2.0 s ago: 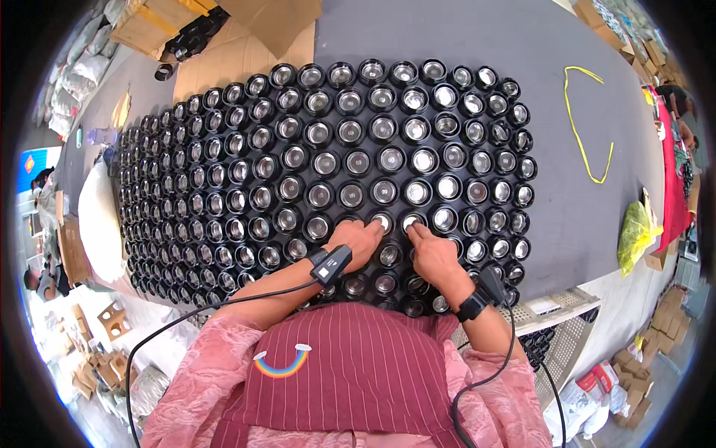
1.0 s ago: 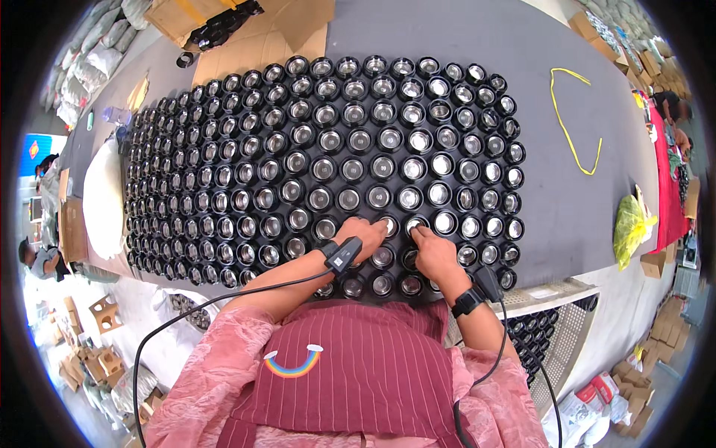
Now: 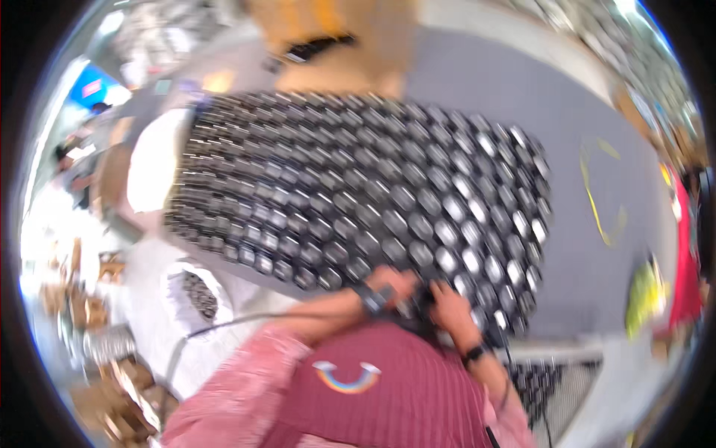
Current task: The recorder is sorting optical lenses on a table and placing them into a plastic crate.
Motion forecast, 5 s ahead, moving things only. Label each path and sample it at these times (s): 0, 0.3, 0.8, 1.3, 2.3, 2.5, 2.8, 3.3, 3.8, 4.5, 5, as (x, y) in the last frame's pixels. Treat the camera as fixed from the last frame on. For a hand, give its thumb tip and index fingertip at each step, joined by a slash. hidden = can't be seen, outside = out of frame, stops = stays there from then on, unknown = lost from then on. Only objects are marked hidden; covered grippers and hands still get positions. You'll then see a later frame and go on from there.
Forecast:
left hand: (409, 290)/(409, 283) (433, 291)/(423, 288) (432, 281)/(423, 278) (433, 289)/(426, 286) (403, 311)/(406, 305) (399, 309)/(402, 304) (399, 308)/(410, 303) (404, 308)/(411, 304) (447, 323)/(451, 319) stops
right hand: (435, 305)/(434, 282) (450, 305)/(447, 288) (447, 295)/(446, 285) (459, 296)/(458, 286) (436, 332)/(434, 312) (434, 330)/(432, 310) (433, 331)/(432, 313) (444, 332)/(442, 314) (481, 337)/(479, 329) (475, 337)/(473, 330) (473, 333)/(473, 332)

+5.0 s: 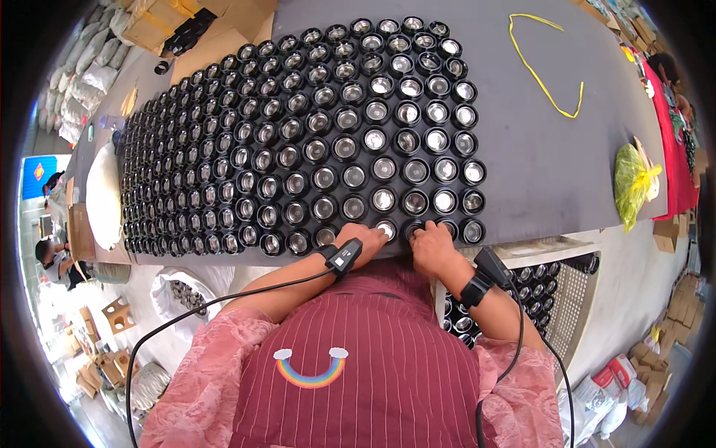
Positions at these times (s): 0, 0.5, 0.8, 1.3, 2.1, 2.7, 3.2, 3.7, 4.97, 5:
left hand: (375, 244)/(383, 237) (382, 246)/(381, 242) (381, 246)/(382, 240) (377, 246)/(381, 241) (376, 246)/(380, 239) (377, 245)/(387, 236) (381, 227)/(379, 211) (385, 224)/(385, 210) (376, 166)/(378, 150) (376, 166)/(379, 150)
right hand: (417, 250)/(419, 248) (422, 254)/(420, 249) (419, 250)/(421, 249) (417, 251)/(418, 250) (416, 252)/(417, 252) (418, 241)/(412, 230) (421, 231)/(414, 208) (423, 218)/(415, 200) (416, 169)/(404, 152) (416, 169)/(404, 152)

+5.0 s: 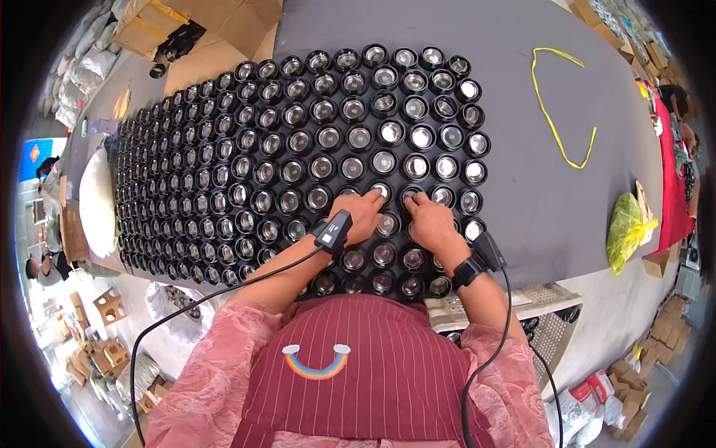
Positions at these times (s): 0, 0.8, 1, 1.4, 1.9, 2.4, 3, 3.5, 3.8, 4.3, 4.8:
left hand: (379, 215)/(383, 197) (389, 198)/(390, 183) (385, 185)/(386, 170) (383, 183)/(381, 175) (391, 159)/(390, 145) (393, 160)/(393, 149) (386, 131)/(387, 118) (383, 130)/(387, 116) (388, 97)/(389, 87) (402, 107)/(399, 97) (396, 119)/(391, 118)
right hand: (418, 217)/(407, 198) (422, 198)/(415, 175) (416, 196)/(414, 173) (418, 192)/(409, 177) (428, 163)/(419, 148) (426, 154)/(422, 146) (425, 137)/(412, 121) (420, 127)/(415, 120) (424, 107)/(417, 94) (437, 110)/(427, 95) (427, 116)/(418, 103)

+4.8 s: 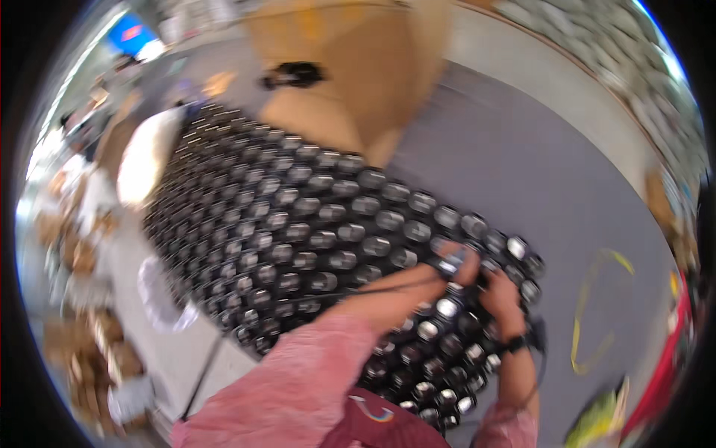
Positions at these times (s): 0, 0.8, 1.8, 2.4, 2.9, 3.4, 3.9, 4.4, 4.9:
left hand: (456, 266)/(453, 264) (466, 236)/(472, 225) (471, 235)/(469, 230) (465, 235)/(467, 230) (459, 234)/(471, 229) (506, 255)/(513, 251) (505, 248)/(509, 245) (501, 269)/(509, 270) (499, 281)/(509, 278)
right hand: (486, 291)/(485, 273) (493, 261)/(489, 242) (491, 261)/(486, 245) (491, 259)/(486, 248) (497, 261)/(495, 243) (529, 284)/(526, 266) (528, 285)/(524, 265) (530, 313)/(529, 292) (523, 312)/(523, 290)

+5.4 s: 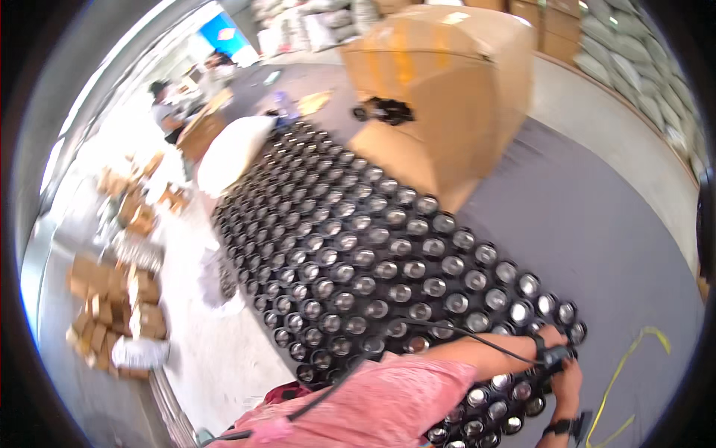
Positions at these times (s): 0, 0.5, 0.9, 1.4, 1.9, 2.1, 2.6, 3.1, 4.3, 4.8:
left hand: (562, 344)/(558, 341) (563, 351)/(559, 351) (547, 356)/(546, 356) (521, 371)/(529, 369) (517, 367)/(524, 366) (522, 368)/(530, 368) (525, 368)/(532, 368) (504, 390)/(519, 390) (508, 390)/(506, 387) (479, 403)/(492, 403)
right hand: (560, 373)/(561, 360) (566, 380)/(567, 365) (557, 375)/(561, 359) (540, 404)/(547, 385) (541, 396)/(544, 380) (537, 399)/(542, 382) (550, 398)/(553, 383) (514, 419)/(529, 403) (517, 422)/(522, 407) (493, 434)/(503, 420)

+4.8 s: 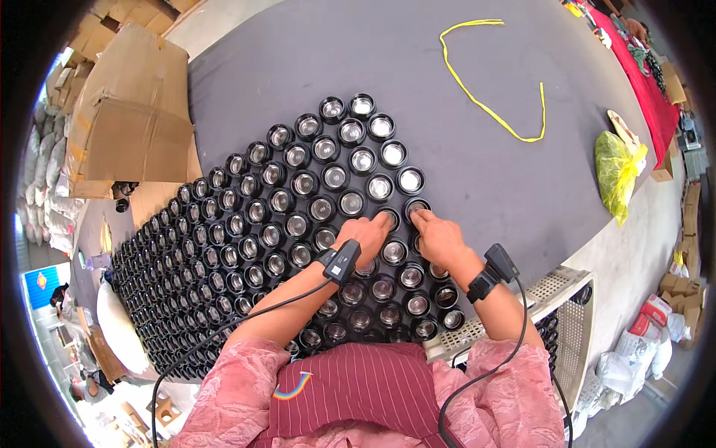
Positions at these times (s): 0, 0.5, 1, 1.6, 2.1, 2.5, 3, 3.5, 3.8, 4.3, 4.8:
black round lens cup with silver center: (416, 304) (416, 304) (416, 304) (416, 304) (414, 303) (415, 289) (414, 280) (414, 276) (412, 275) (409, 269) (408, 268)
black round lens cup with silver center: (445, 296) (445, 296) (445, 296) (443, 289) (441, 285) (442, 276) (440, 269) (440, 267) (437, 265) stops
left hand: (376, 236)/(385, 223) (374, 241)/(382, 231) (376, 240)/(385, 228) (383, 260)/(393, 250) (394, 284)/(406, 273) (397, 285)/(408, 271) (399, 286)/(401, 281) (400, 285)/(409, 268) (400, 285)/(408, 271) (397, 290)/(401, 281) (408, 314)/(414, 304)
right hand: (424, 235)/(415, 218) (429, 235)/(415, 219) (440, 224)/(426, 207) (432, 256)/(422, 242) (456, 278)/(439, 262) (450, 280)/(435, 263) (443, 277)/(440, 274) (443, 276)/(437, 273) (443, 277)/(438, 274) (437, 272)/(435, 270) (454, 304)/(440, 289)

